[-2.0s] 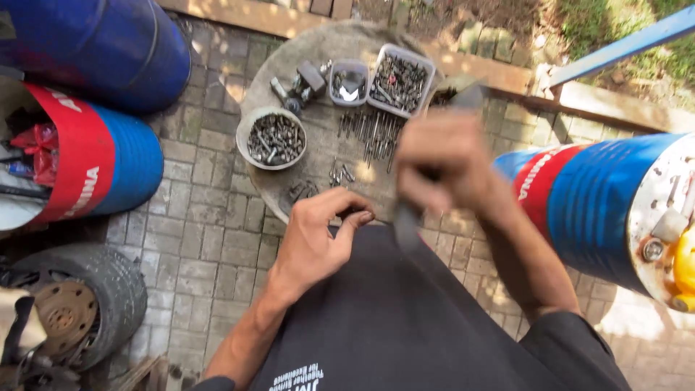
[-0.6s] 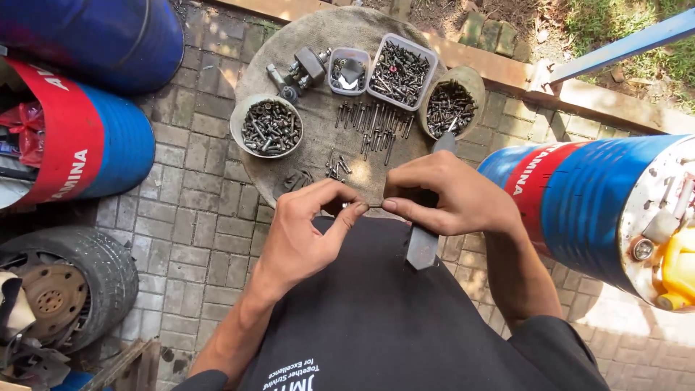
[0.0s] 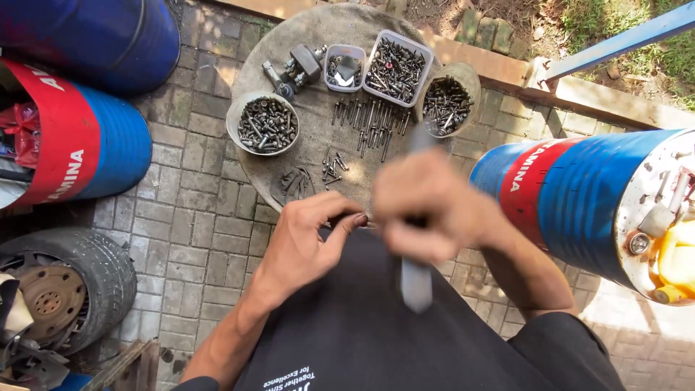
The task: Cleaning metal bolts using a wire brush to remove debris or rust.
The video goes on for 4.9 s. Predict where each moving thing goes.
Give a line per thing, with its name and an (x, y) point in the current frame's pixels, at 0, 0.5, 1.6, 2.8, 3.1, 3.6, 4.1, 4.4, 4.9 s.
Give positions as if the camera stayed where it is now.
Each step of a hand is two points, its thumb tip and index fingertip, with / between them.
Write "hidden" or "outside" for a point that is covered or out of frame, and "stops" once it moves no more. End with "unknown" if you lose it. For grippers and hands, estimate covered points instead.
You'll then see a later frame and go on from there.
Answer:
dark wire brush: (418, 219) (422, 206) (426, 225) (423, 221) (418, 206) (405, 239) (407, 248) (404, 223) (401, 242)
metal bolt: (366, 223) (371, 227) hidden (353, 204) (368, 233) hidden hidden hidden hidden
left hand: (358, 215)/(364, 222) (364, 220)/(365, 229) (360, 225)/(368, 214) (365, 207)/(369, 205) (370, 221)/(380, 229) (349, 226)/(374, 239) (344, 241)/(362, 233) (342, 242)/(364, 227) (340, 235)/(356, 219)
right hand: (382, 222)/(392, 241) (381, 203)/(413, 222) (395, 242)/(420, 243) (418, 187)/(419, 206) (392, 183)/(410, 210) (360, 238)/(406, 261) (379, 268)/(414, 267) (372, 243)/(406, 243) (364, 282)/(407, 265)

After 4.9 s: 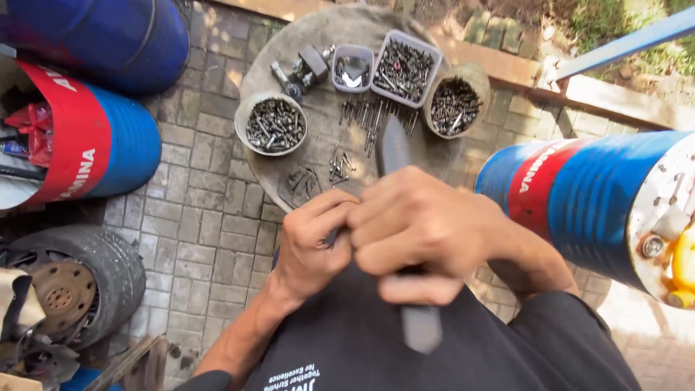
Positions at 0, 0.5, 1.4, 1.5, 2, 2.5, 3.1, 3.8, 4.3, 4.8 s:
dark wire brush: (408, 237) (431, 233) (460, 172) (458, 188) (460, 147) (455, 142) (432, 178) (316, 149) (358, 183) (350, 172)
metal bolt: hidden (368, 236) (386, 232) (387, 231) (383, 228) (384, 229) (372, 217) (332, 206) (268, 192) (271, 200)
left hand: (347, 232)/(363, 216) (354, 237)/(374, 225) (360, 241)/(388, 231) (357, 238)/(386, 226) (361, 231)/(388, 229) (358, 237)/(381, 236) (366, 207)/(376, 222) (329, 202)/(339, 215) (271, 193)/(271, 191) (270, 201)/(272, 199)
right hand: (371, 277)/(415, 259) (394, 258)/(433, 252) (400, 185)/(429, 187) (413, 207)/(451, 201) (411, 167)/(450, 164) (410, 144)/(444, 158) (381, 181)/(415, 207) (350, 129)/(364, 147) (364, 175)/(383, 178) (320, 181)/(320, 167)

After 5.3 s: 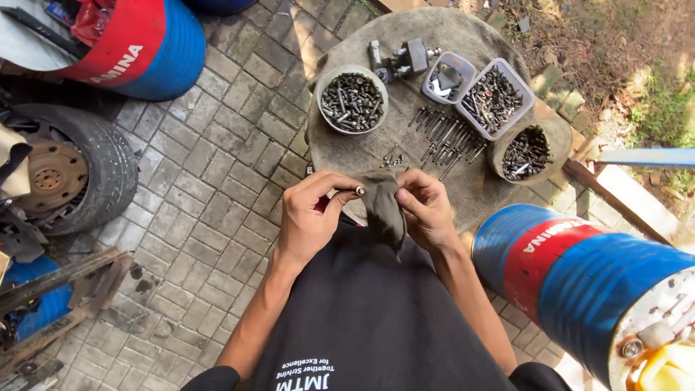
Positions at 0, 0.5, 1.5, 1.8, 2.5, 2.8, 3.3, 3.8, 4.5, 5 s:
metal bolt: (359, 191) hidden hidden hidden (401, 213) (396, 214) (403, 174) (407, 154) (418, 146) (422, 145)
grey-green rag: (383, 210) (390, 204) (413, 223) (417, 212) (438, 200) (425, 229) (410, 248) (394, 211) (403, 213) (403, 210)
left hand: (359, 188)/(363, 191) (363, 186)/(381, 201) (384, 227)/(394, 242) (379, 205)/(396, 220) (394, 200)/(406, 219) (381, 200)/(398, 217) (374, 202)/(394, 218) (403, 158)/(404, 153) (422, 144)/(420, 141) (423, 142)/(422, 140)
right hand: (394, 190)/(393, 187) (386, 197)/(390, 193) (402, 227)/(397, 238) (410, 204)/(398, 218) (412, 215)/(413, 212) (408, 211)/(405, 216) (393, 216)/(400, 212) (397, 214)/(396, 207) stops

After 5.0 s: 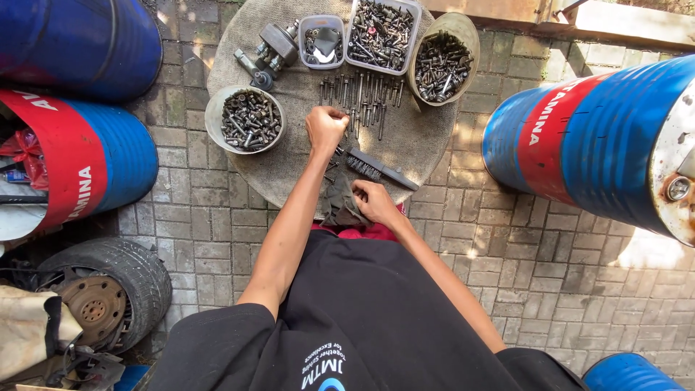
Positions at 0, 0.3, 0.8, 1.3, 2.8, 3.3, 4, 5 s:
grey-green rag: (341, 200) (341, 200) (341, 200) (340, 200) (247, 197) stops
left hand: (347, 119)/(345, 118) (347, 118)/(346, 116) (347, 119)/(346, 116) (347, 118)/(345, 116) (337, 189)/(337, 143) (294, 164)/(297, 155) (295, 167)/(296, 158) (301, 203)/(301, 199)
right hand: (355, 199)/(351, 193) (355, 200)/(351, 194) (354, 199)/(350, 193) (354, 199)/(350, 193) (367, 184)/(377, 162) (365, 184)/(376, 162) (363, 185)/(375, 164) (364, 158)/(375, 184)

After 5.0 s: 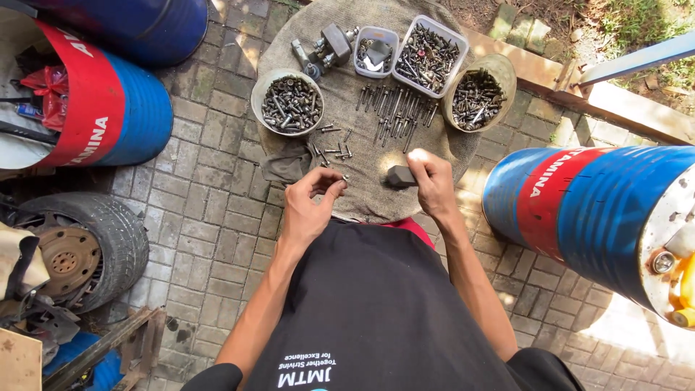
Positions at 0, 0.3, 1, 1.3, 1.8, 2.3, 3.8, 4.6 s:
dark wire brush: (410, 176) (381, 210) (437, 157) (438, 208) (469, 182) (471, 152) (439, 237) (443, 241)
metal bolt: (343, 179) (356, 214) (376, 230) (379, 239) (375, 232) (390, 241) hidden hidden
left hand: (342, 183)/(343, 180) (356, 200)/(361, 203) (371, 216)/(377, 234) (361, 237)/(379, 236) (366, 230)/(379, 232) (374, 240)/(387, 243) (364, 242)/(397, 219) (372, 245)/(391, 229)
right hand: (409, 156)/(412, 182) (359, 205)/(374, 207) (403, 154)/(435, 158) (404, 232)/(430, 215) (432, 194)/(471, 179) (432, 170)/(466, 160) (406, 274)/(439, 258) (417, 267)/(435, 257)

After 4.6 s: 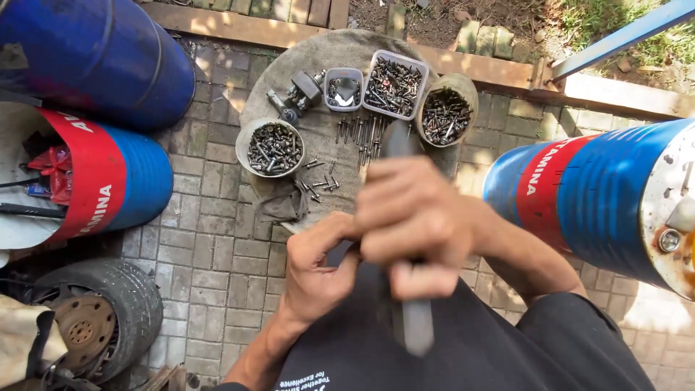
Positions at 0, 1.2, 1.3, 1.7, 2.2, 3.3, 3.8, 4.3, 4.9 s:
dark wire brush: (406, 239) (412, 265) (403, 224) (415, 198) (434, 154) (417, 199) (401, 232) (427, 136) (401, 243)
metal bolt: hidden (351, 244) (355, 244) (371, 248) (374, 249) (377, 246) (369, 238) (361, 230) (370, 229)
left hand: (355, 254)/(368, 236) (352, 248)/(369, 238) (355, 257)/(381, 242) (359, 255)/(373, 246) (366, 254)/(373, 245) (368, 252)/(374, 242) (351, 256)/(364, 236) (358, 233)/(365, 238) (365, 233)/(370, 234)
right hand: (388, 267)/(402, 255) (388, 312)/(416, 296) (379, 244)/(394, 234) (393, 214)/(405, 205) (405, 160)/(439, 150) (387, 225)/(417, 209) (365, 278)/(389, 257) (399, 141)/(423, 137) (385, 232)/(391, 222)

